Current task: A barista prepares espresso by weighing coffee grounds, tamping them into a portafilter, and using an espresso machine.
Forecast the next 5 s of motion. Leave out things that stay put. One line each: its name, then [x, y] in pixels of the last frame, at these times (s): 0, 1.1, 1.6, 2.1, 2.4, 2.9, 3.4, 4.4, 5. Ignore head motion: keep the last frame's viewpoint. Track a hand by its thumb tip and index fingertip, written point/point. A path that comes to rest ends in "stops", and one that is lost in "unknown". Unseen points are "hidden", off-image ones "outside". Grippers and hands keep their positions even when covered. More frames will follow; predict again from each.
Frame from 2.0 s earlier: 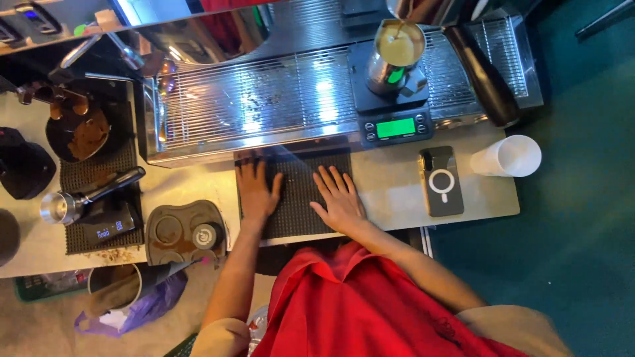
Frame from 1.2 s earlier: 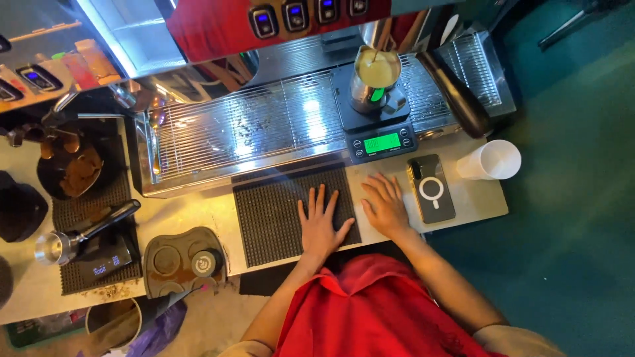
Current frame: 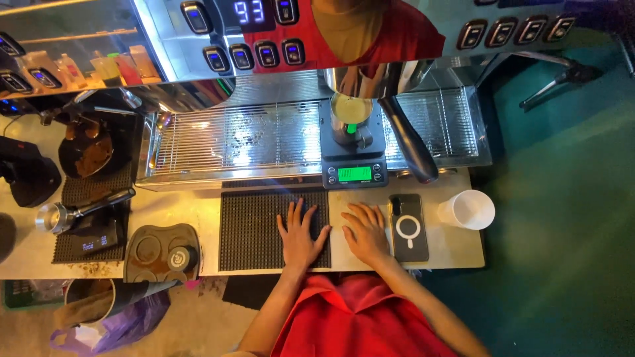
left hand: [329, 225]/[314, 207] [324, 223]/[315, 207] [323, 224]/[315, 209] [322, 223]/[314, 208] [323, 224]/[314, 208] [338, 228]/[320, 206] [334, 226]/[320, 207] [331, 226]/[329, 209] [332, 226]/[326, 209]

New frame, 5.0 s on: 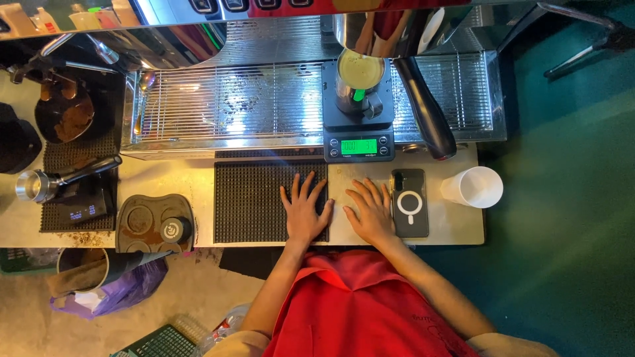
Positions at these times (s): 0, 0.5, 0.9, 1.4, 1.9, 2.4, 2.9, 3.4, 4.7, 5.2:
black scale with green display: [358, 118] [358, 118] [358, 118] [358, 118] [358, 118] [358, 118] [358, 118] [358, 118] [348, 124] [271, 116]
left hand: [331, 199]/[325, 181] [329, 198]/[324, 181] [329, 199]/[324, 179] [329, 200]/[323, 180] [330, 201]/[324, 182] [328, 200]/[323, 182] [322, 197]/[305, 174] [337, 176]/[307, 147] [343, 160]/[311, 137] [271, 164]/[237, 147]
right hand: [344, 207]/[346, 192] [477, 160]/[465, 154] [540, 28]/outside [529, 25]/outside [537, 36]/outside [539, 22]/outside [546, 19]/outside [561, 15]/outside [374, 99]/[366, 115] [379, 101]/[373, 119]

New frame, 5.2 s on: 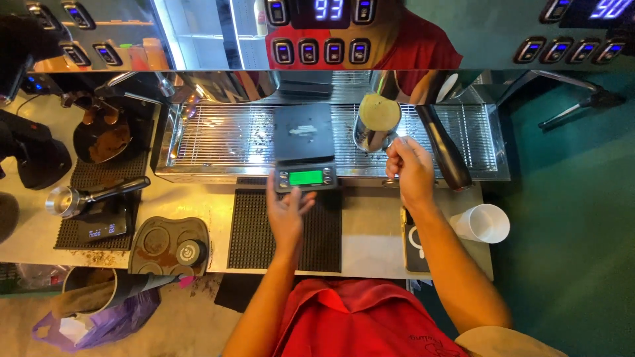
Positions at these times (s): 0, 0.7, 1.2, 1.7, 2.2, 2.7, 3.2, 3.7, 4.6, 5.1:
small steel pitcher: [376, 122] [220, 199] outside outside outside outside outside outside [287, 117] [289, 116]
black scale with green display: [305, 147] [292, 144] stops
spouted portafilter with black handle: [438, 137] [438, 137] [438, 137] [438, 137] [438, 137] [438, 137] [438, 137] [438, 137] [438, 137] [442, 121]
left hand: [297, 191]/[266, 173] [218, 259]/[223, 264] [43, 304]/[55, 302] outside/[3, 304] outside/[4, 299] outside/[2, 295] outside/[1, 294] [5, 288]/[14, 284] [267, 231]/[271, 227] [318, 245]/[323, 222]
right hand: [399, 139]/[393, 154] [285, 192]/[297, 208] [3, 213]/[27, 221] outside outside outside outside outside [305, 130]/[303, 142] [438, 125]/[437, 128]

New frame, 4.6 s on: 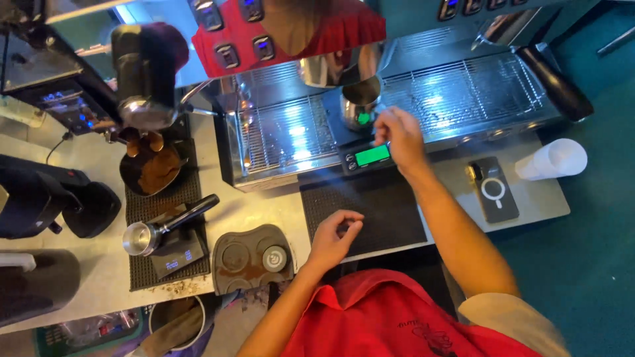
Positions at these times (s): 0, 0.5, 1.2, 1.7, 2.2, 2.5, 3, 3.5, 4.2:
spouted portafilter with black handle: [546, 77] [542, 70] [465, 110] [268, 289] [191, 327] [192, 326] [193, 324] [191, 328] [187, 339]
brown cloth: [173, 333] [173, 333] [173, 333] [173, 333] [165, 341] [146, 351] outside [140, 351] [161, 333]
left hand: [360, 223]/[361, 219] [401, 226]/[398, 203] [383, 230]/[384, 219] [251, 322]/[257, 324] [143, 344]/[158, 346] outside outside outside/[155, 339] [167, 352]/[164, 337]
right hand: [382, 113]/[379, 126] [538, 74]/[530, 78] [447, 129]/[445, 115] [280, 295]/[267, 301] [209, 334]/[190, 323] [211, 336]/[192, 323] [208, 343]/[197, 328] [211, 353]/[202, 339] [197, 353]/[190, 351]

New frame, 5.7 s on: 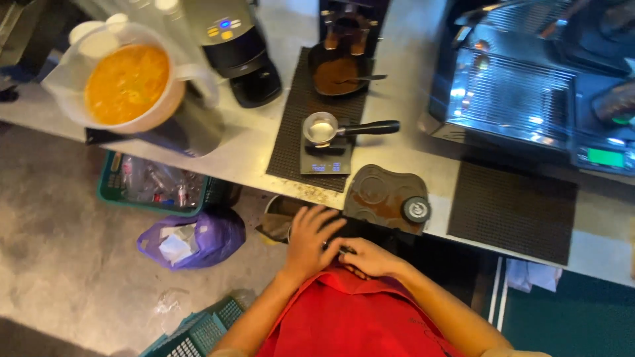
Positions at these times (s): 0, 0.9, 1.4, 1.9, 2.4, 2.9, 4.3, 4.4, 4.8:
spouted portafilter with black handle: [342, 252] [515, 194] [511, 174] stops
metal spoon: [363, 79] [363, 79] [363, 79] [356, 82] [356, 61] [356, 63] [357, 61] [352, 56] [370, 63]
left hand: [339, 238]/[341, 220] [484, 250]/[485, 226] [316, 171]/[319, 166] [294, 135]/[292, 126] [297, 137]/[295, 129] stops
right hand: [341, 258]/[335, 259] [519, 219]/[529, 200] [384, 85]/[389, 72] [371, 91]/[373, 93] [366, 83]/[367, 79] [366, 78]/[363, 73] [367, 74]/[364, 71] [364, 72]/[360, 68] [384, 74]/[381, 72]

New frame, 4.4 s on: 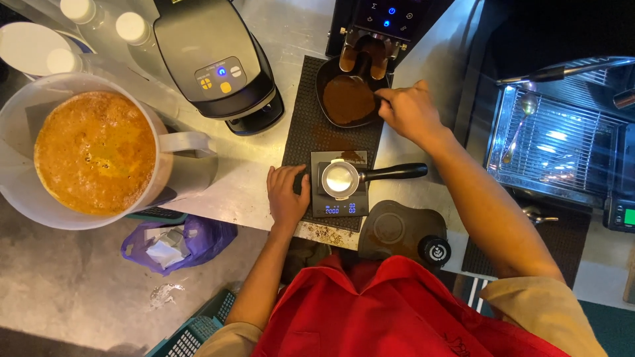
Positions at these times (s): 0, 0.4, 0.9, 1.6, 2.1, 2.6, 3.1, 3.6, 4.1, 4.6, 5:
metal spoon: [371, 87] [390, 93] [377, 109] [381, 134] [374, 177] [375, 89] [379, 104] [368, 176] [387, 98] [376, 107] [374, 169]
right hand: [384, 105]/[378, 98] [405, 105]/[401, 100] [385, 110]/[382, 108] [408, 135]/[406, 131] [404, 180]/[401, 177] [394, 100]/[387, 95] [396, 106]/[391, 100] [395, 186]/[387, 180] [409, 111]/[404, 109] [396, 109]/[389, 109] [401, 174]/[394, 166]

